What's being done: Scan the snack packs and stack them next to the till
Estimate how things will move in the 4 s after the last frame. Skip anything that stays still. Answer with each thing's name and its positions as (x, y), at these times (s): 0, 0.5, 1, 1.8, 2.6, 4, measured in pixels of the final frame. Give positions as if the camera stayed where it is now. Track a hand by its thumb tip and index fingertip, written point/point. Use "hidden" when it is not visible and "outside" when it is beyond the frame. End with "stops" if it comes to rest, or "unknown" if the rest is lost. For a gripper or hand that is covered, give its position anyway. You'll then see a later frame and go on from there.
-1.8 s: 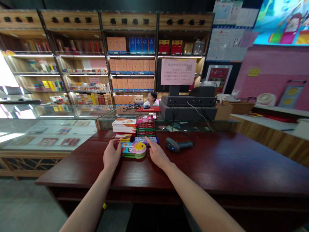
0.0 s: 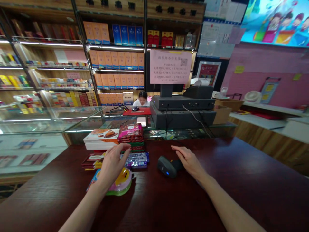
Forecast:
left hand: (129, 150)/(130, 149) (133, 156)/(134, 152) (138, 160)/(142, 157) (134, 115)/(134, 116) (135, 122)/(138, 119) (145, 112)/(141, 118)
right hand: (177, 152)/(171, 147) (178, 154)/(173, 151) (177, 156)/(172, 155) (176, 155)/(170, 154) (175, 155)/(171, 152) (174, 159)/(169, 159)

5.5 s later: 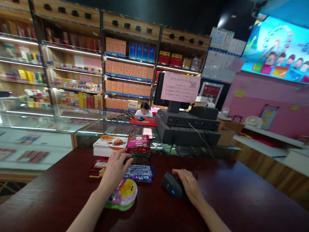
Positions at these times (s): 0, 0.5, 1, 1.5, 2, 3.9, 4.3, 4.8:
black handheld barcode scanner: (175, 184) (169, 191) (157, 210) (159, 206) stops
left hand: (131, 160)/(131, 158) (132, 160)/(131, 158) (132, 160)/(131, 158) (130, 155)/(130, 152) (131, 146)/(128, 139) (129, 143)/(127, 138) (132, 143)/(130, 138) (131, 142)/(130, 139)
right hand: (179, 173)/(172, 172) (169, 178)/(164, 184) (156, 198)/(149, 200) (161, 180)/(154, 179) (158, 154)/(154, 153) (153, 142)/(153, 136) (148, 144)/(147, 139) (148, 142)/(147, 139)

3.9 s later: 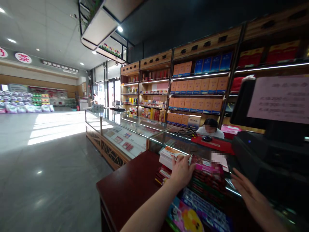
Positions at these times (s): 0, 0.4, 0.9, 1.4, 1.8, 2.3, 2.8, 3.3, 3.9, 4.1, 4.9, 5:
pink and brown hazelnut chocolate pack: (207, 167) (207, 167) (207, 167) (206, 169) (206, 169) (206, 169) (212, 168) (228, 176) (235, 186) (233, 188) (236, 193) (235, 192)
left hand: (195, 164)/(192, 157) (198, 164)/(196, 158) (198, 164)/(195, 160) (199, 163)/(195, 159) (198, 161)/(194, 159) (199, 161)/(195, 157) (207, 160)/(202, 155) (209, 171)/(213, 160) (215, 185)/(210, 166) (213, 188)/(206, 166) (215, 194)/(209, 172) (215, 194)/(209, 173)
right hand: (233, 178)/(232, 168) (222, 177)/(220, 169) (222, 174)/(221, 169) (221, 172)/(219, 170) (220, 171)/(219, 170) (220, 171)/(218, 169) (225, 172)/(223, 168) (254, 186)/(248, 175) (259, 210)/(260, 189) (262, 214)/(265, 193) (264, 222)/(262, 207) (265, 221)/(261, 205)

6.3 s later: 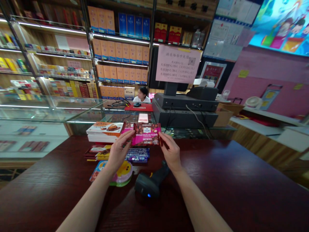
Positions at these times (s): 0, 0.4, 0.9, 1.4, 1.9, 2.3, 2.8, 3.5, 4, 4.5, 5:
pink and brown hazelnut chocolate pack: (146, 134) (146, 139) (146, 140) (146, 142) (145, 142) (143, 138) (141, 139) (140, 140) (138, 138) (133, 136) (132, 137)
left hand: (130, 142)/(134, 132) (129, 140)/(132, 139) (132, 140)/(131, 140) (132, 140)/(131, 130) (132, 140)/(133, 132) (134, 141)/(131, 128) (136, 149)/(130, 126) (134, 148)/(131, 128) (132, 147)/(130, 128) (129, 144)/(124, 126) (128, 146)/(125, 127)
right hand: (163, 142)/(158, 133) (161, 142)/(158, 140) (160, 140)/(159, 142) (159, 140)/(160, 137) (158, 141)/(156, 139) (150, 150)/(154, 132) (151, 148)/(153, 133) (150, 149)/(152, 134) (152, 147)/(153, 132) (164, 160)/(157, 154) (160, 188)/(153, 163)

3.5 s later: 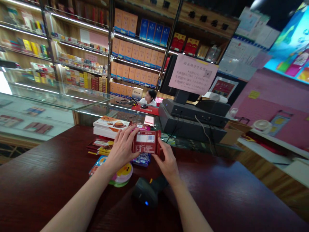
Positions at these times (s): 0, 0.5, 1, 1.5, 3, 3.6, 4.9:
pink and brown hazelnut chocolate pack: (146, 142) (145, 140) (140, 137) stops
black handheld barcode scanner: (150, 189) (150, 189) (150, 189) (150, 189) (165, 159) (164, 162) (159, 174)
left hand: (138, 149)/(140, 129) (137, 148)/(139, 129) (133, 145)/(134, 125) (132, 146)/(134, 127) (134, 146)/(137, 128) stops
right hand: (155, 153)/(159, 139) (156, 152)/(161, 137) (166, 168)/(160, 160) (159, 197)/(155, 169) (167, 167)/(167, 156) (170, 169)/(167, 155) (172, 180)/(160, 164)

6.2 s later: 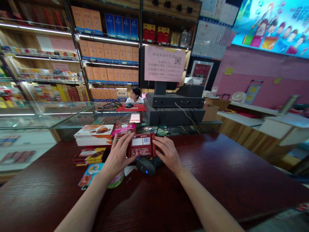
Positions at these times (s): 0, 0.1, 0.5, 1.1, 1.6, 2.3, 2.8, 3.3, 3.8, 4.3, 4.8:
pink and brown hazelnut chocolate pack: (141, 145) (142, 146) (144, 143) (149, 140) (153, 142) (162, 141) (177, 141) (184, 143) (182, 143) (183, 140) (183, 141)
left hand: (135, 153)/(134, 135) (136, 153)/(135, 136) (139, 153)/(136, 141) (140, 148)/(137, 139) (140, 146)/(140, 137) (153, 145)/(155, 143) (169, 143)/(171, 142) (183, 155)/(181, 148) (178, 148)/(179, 145) (178, 147)/(180, 142) (177, 147)/(178, 143)
right hand: (158, 149)/(152, 141) (158, 149)/(152, 143) (158, 148)/(155, 143) (161, 142)/(162, 142) (164, 140)/(164, 142) (173, 138)/(174, 139) (188, 138)/(185, 138) (193, 147)/(189, 141) (190, 148)/(187, 141) (191, 144)/(189, 140) (191, 145)/(189, 140)

